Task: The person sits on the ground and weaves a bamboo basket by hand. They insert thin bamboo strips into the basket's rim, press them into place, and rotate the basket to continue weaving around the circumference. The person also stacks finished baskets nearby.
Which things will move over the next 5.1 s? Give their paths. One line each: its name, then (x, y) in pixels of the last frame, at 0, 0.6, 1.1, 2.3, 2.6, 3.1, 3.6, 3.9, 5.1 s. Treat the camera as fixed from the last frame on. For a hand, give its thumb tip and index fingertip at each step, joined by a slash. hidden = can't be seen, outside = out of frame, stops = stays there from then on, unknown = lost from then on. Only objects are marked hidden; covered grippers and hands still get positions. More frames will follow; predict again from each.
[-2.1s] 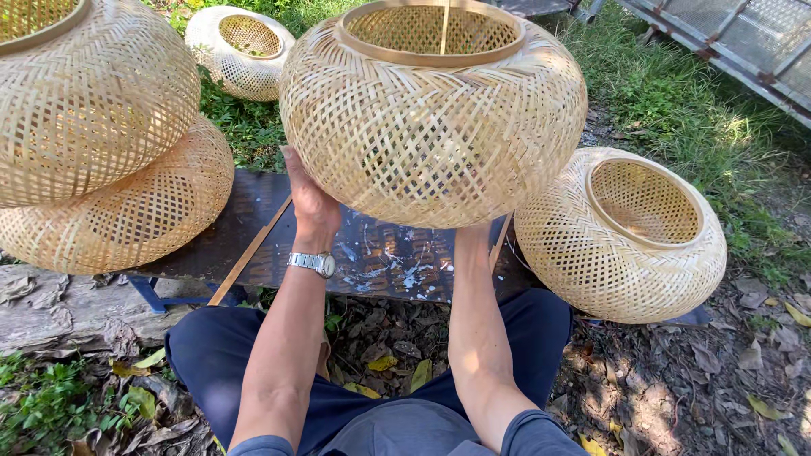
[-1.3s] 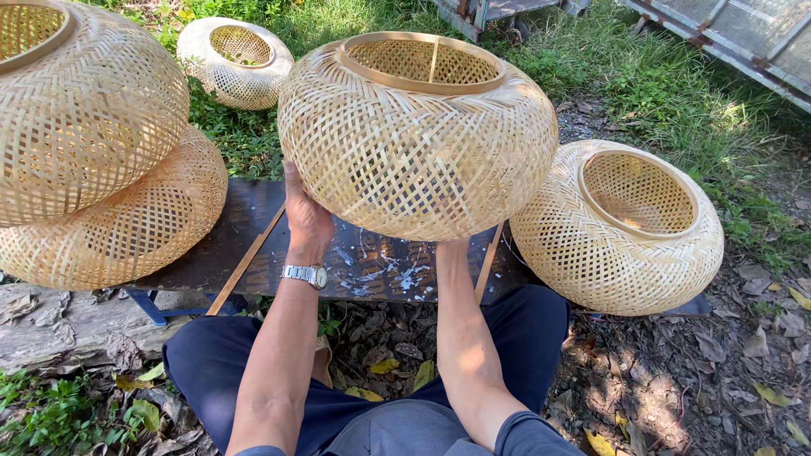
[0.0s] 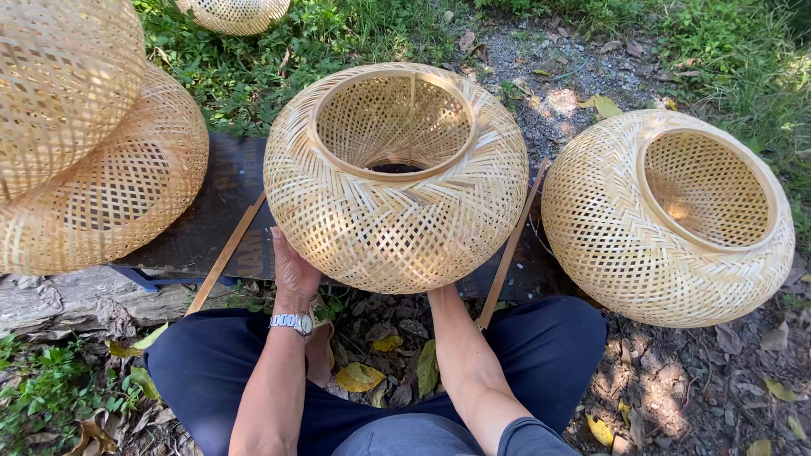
left hand: (271, 230)/(298, 211) (275, 222)/(300, 207) (276, 219)/(283, 219) (473, 156)/(457, 178) (474, 157)/(459, 180) (474, 159)/(460, 182) (474, 160)/(459, 183) (471, 159)/(460, 180) (471, 158)/(464, 177)
right hand: (446, 219)/(423, 201) (463, 214)/(444, 198) (470, 244)/(450, 233) (445, 233)/(490, 202) (446, 235)/(491, 205) (446, 237)/(489, 205) (448, 235)/(489, 204) (456, 234)/(496, 204) (468, 211)/(500, 168)

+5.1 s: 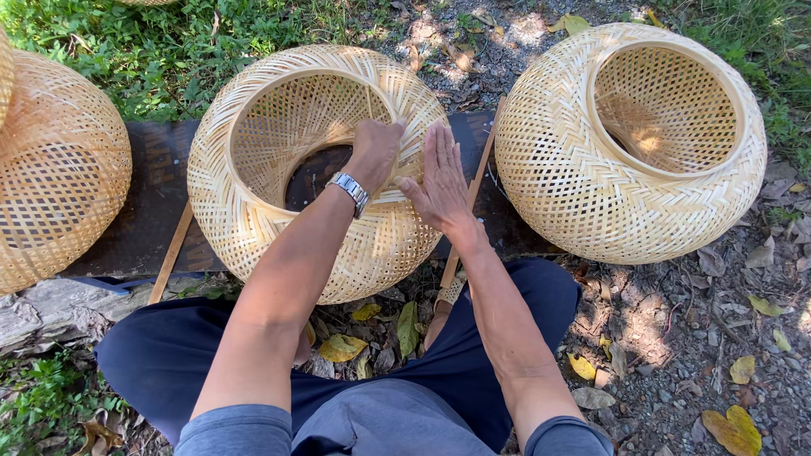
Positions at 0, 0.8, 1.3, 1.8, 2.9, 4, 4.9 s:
round woven bamboo basket: (319, 172) (318, 158) (290, 156) (288, 158) (287, 161) (269, 162) (267, 159)
left hand: (404, 118)/(400, 140) (399, 136)/(387, 157) (351, 162)/(340, 164) (367, 127)/(355, 150) (367, 142)/(348, 158) (327, 180)/(315, 191) (355, 138)/(342, 152)
right hand: (399, 183)/(434, 126) (366, 200)/(421, 157) (328, 255)/(371, 201) (351, 217)/(397, 162) (354, 235)/(402, 184) (295, 290)/(335, 227) (323, 218)/(373, 170)

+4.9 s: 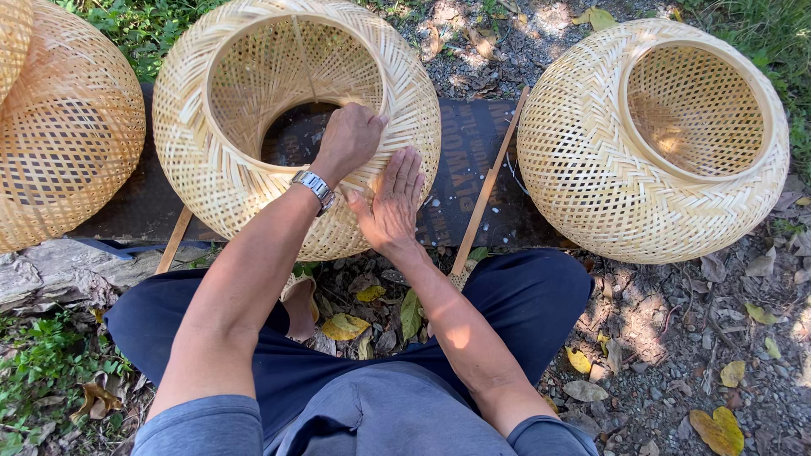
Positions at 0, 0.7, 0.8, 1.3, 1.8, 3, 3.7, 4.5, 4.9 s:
round woven bamboo basket: (297, 128) (306, 133) (306, 133) (306, 134) (304, 128) (289, 119) (290, 128) (285, 129) (279, 136)
left hand: (387, 116)/(371, 129) (372, 147)/(351, 161) (374, 139)/(350, 159) (389, 105)/(376, 128) (392, 127)/(378, 135) (369, 117)/(355, 135) (370, 103)/(354, 130) (346, 138)/(329, 150) (354, 108)/(348, 111)
right hand: (347, 195)/(402, 151) (324, 243)/(380, 194) (336, 247)/(385, 194) (367, 189)/(423, 139) (351, 196)/(408, 161) (335, 212)/(389, 165) (365, 190)/(410, 140) (299, 243)/(350, 187) (371, 188)/(414, 141)

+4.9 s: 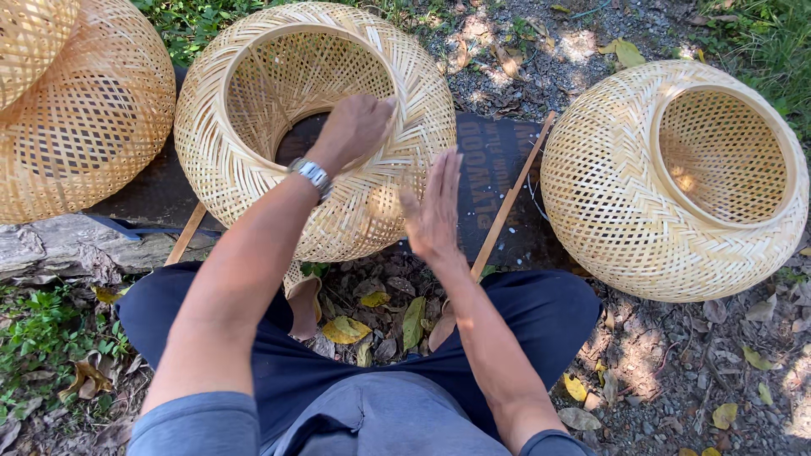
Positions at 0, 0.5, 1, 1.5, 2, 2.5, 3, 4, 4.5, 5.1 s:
round woven bamboo basket: (316, 130) (315, 125) (324, 120) (320, 126) (321, 125) (404, 117) (406, 79) (348, 59) (357, 33) (383, 109)
left hand: (391, 110)/(383, 112) (402, 104)/(388, 118) (382, 128)/(368, 136) (394, 110)/(384, 111) (404, 95)/(389, 115) (334, 28)/(343, 60) (281, 52)/(305, 51) (265, 153)/(289, 127) (282, 149)/(303, 119) (308, 157)/(329, 140)
right hand: (404, 191)/(446, 149) (379, 183)/(430, 141) (335, 229)/(391, 181) (388, 180)/(443, 142) (380, 160)/(431, 120) (548, 131)/(498, 111) (548, 95)/(482, 97) outside outside outside/(385, 65)

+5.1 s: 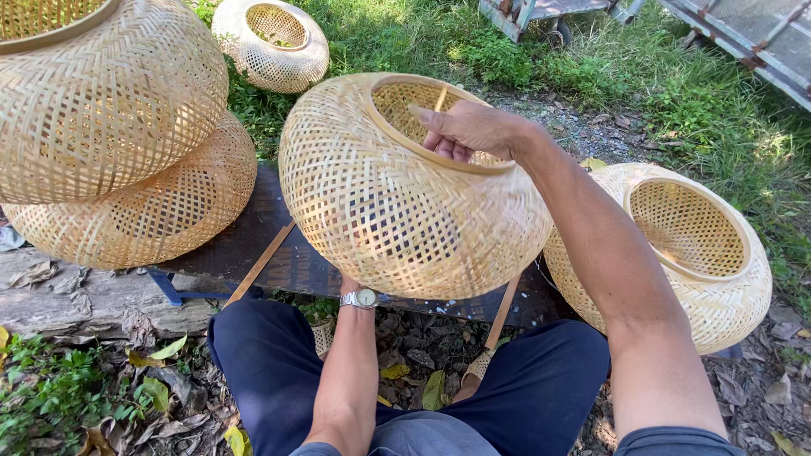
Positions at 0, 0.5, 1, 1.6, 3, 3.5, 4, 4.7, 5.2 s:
round woven bamboo basket: (416, 185) (417, 195) (423, 167) (431, 170) (432, 173) (430, 174) (429, 174) (426, 175) (437, 176)
left hand: (347, 228)/(364, 215) (334, 225)/(350, 213) (343, 152)/(358, 147) (351, 148)/(369, 150) (369, 202)/(353, 148) (392, 204)/(362, 153) (392, 199)/(365, 149) (389, 195)/(368, 147) (386, 248)/(359, 192)
right hand: (421, 112)/(428, 150) (466, 142)/(450, 163) (507, 145)/(479, 143) (510, 164)/(490, 152) (515, 209)/(512, 146) (492, 209)/(504, 147) (489, 208)/(505, 145) (479, 201)/(487, 142) (505, 240)/(512, 176)

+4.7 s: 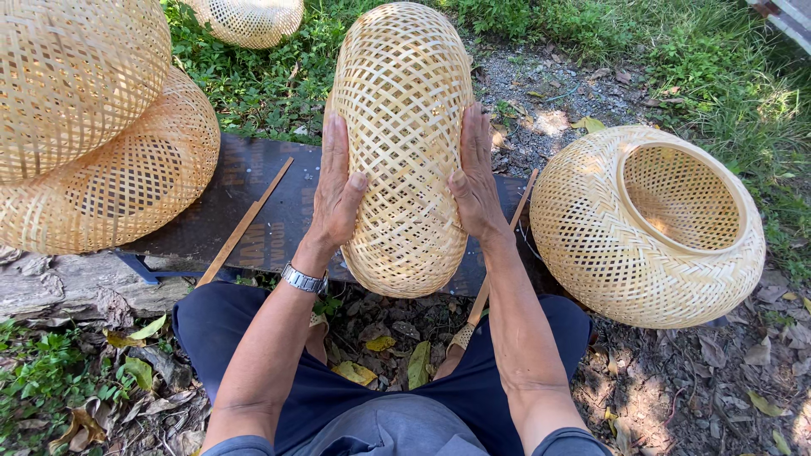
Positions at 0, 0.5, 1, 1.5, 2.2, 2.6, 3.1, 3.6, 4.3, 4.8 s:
round woven bamboo basket: (402, 149) (413, 152) (413, 154) (413, 152) (423, 147) (421, 154) (414, 151) (421, 142) (426, 149) (424, 150)
left hand: (360, 174)/(337, 119) (358, 233)/(329, 170) (365, 200)/(337, 145) (369, 191)/(341, 139) (365, 201)/(338, 141) (369, 201)/(343, 125) (375, 195)/(351, 125) (345, 142)/(325, 96) (391, 218)/(352, 157) (390, 216)/(354, 157)
right hand: (459, 179)/(470, 110) (487, 223)/(497, 149) (468, 198)/(490, 126) (466, 186)/(490, 117) (503, 201)/(516, 127) (500, 193)/(514, 112) (473, 190)/(496, 109) (517, 123)/(519, 76) (479, 227)/(512, 144) (462, 225)/(496, 140)

